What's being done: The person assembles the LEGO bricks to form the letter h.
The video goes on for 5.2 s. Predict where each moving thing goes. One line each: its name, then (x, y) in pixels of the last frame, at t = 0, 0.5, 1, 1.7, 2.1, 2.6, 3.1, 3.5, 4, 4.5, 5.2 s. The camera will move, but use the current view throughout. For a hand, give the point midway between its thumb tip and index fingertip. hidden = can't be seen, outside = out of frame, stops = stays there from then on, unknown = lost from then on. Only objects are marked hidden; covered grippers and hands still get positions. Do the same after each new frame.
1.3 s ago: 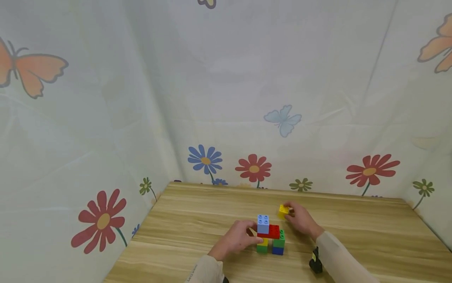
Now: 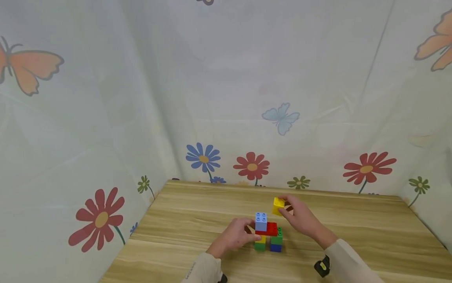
yellow LEGO brick: (278, 206) (274, 205) (268, 207) (264, 210) stops
right hand: (272, 202) (268, 200) (262, 203) (257, 206) (256, 209) (256, 211) stops

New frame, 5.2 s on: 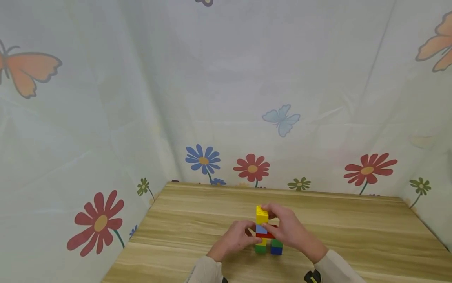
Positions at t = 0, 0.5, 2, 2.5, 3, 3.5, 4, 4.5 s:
yellow LEGO brick: (262, 215) (262, 215) (262, 215) (263, 208) (261, 199) (261, 196) (261, 198) (262, 202)
multicolored LEGO brick structure: (267, 237) (267, 237) (267, 237) (268, 233) (268, 226) stops
left hand: (257, 233) (256, 233) (257, 232) (256, 227) (257, 222) (257, 224) stops
right hand: (256, 216) (256, 217) (271, 229) (271, 225) stops

